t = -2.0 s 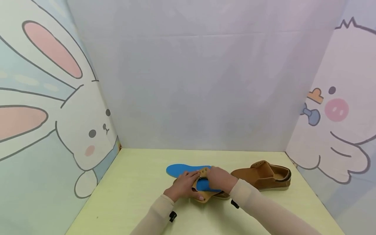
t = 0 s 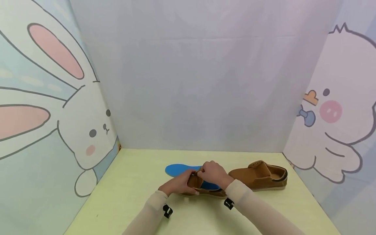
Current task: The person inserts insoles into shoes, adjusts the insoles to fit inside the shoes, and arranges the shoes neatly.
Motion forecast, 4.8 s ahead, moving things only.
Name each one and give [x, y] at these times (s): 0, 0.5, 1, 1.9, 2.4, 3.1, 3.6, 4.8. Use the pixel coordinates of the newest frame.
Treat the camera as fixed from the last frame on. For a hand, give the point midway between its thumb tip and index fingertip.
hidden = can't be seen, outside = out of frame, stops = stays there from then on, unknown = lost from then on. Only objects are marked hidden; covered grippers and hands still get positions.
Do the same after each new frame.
left hand: [199, 184] [198, 184] [203, 184] [204, 184] [204, 184] [203, 183] [188, 181] [180, 180]
right hand: [203, 178] [210, 182] [210, 181] [212, 183] [211, 186] [209, 172] [209, 183] [211, 185]

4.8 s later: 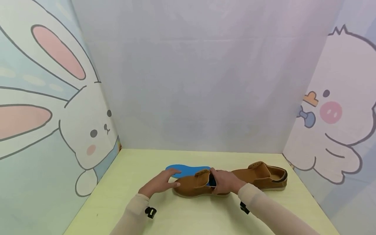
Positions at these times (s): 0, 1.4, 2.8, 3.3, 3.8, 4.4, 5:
brown leather shoe: [200, 185] [231, 147] [247, 158] stops
blue insole: [210, 183] hidden hidden hidden hidden hidden [261, 158]
left hand: [180, 181] [188, 186] [187, 187] stops
right hand: [211, 186] [244, 148] [261, 155] [263, 155] [266, 156] stops

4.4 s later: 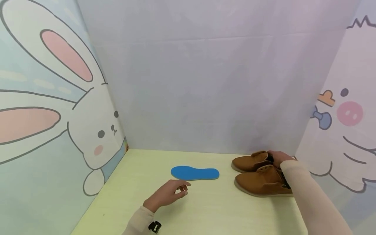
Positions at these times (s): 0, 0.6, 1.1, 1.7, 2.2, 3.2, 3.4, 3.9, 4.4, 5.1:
brown leather shoe: [264, 183] [264, 183] [264, 183] [264, 183] [265, 182] [265, 183] [265, 184] [261, 181] [244, 180] [217, 188]
right hand: [277, 159] [278, 159] [273, 160] [279, 173] [287, 178] [277, 182] [278, 183] [273, 180] [253, 181] [227, 189]

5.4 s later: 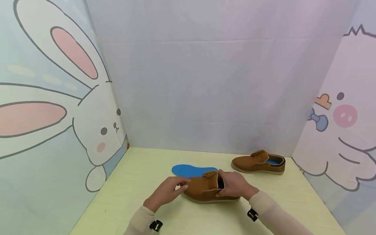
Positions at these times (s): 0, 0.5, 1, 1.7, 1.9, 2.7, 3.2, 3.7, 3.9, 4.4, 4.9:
left hand: [189, 188] [191, 188] [207, 184] [206, 187] [197, 184] [186, 191] [186, 192] [201, 191] [202, 191] [204, 195] [206, 197]
right hand: [218, 189] [214, 190] [223, 189] [228, 194] [228, 194] [229, 194] [230, 195] [229, 195] [229, 195] [229, 195] [226, 183]

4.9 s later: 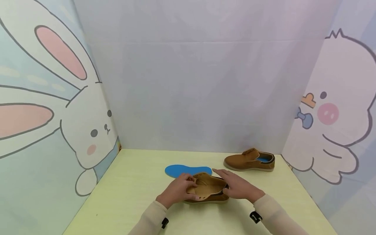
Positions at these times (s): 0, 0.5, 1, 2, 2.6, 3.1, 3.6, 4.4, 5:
blue insole: [189, 170] [189, 170] [189, 170] [189, 170] [188, 169] [197, 168] [203, 169] [213, 170] [214, 169]
right hand: [218, 182] [210, 180] [209, 179] [207, 177] [209, 170] [218, 176] unknown

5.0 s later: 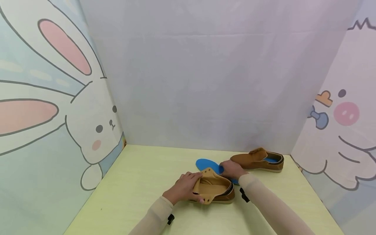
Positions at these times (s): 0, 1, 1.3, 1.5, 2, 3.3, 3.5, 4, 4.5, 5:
blue insole: [219, 169] [229, 157] [229, 163] [229, 169] [228, 179] [222, 181] [222, 181] [217, 182] [214, 183] [211, 183]
right hand: [220, 174] [233, 163] [235, 168] [238, 172] [239, 179] [231, 181] [230, 182] [225, 185] [221, 187] [216, 190]

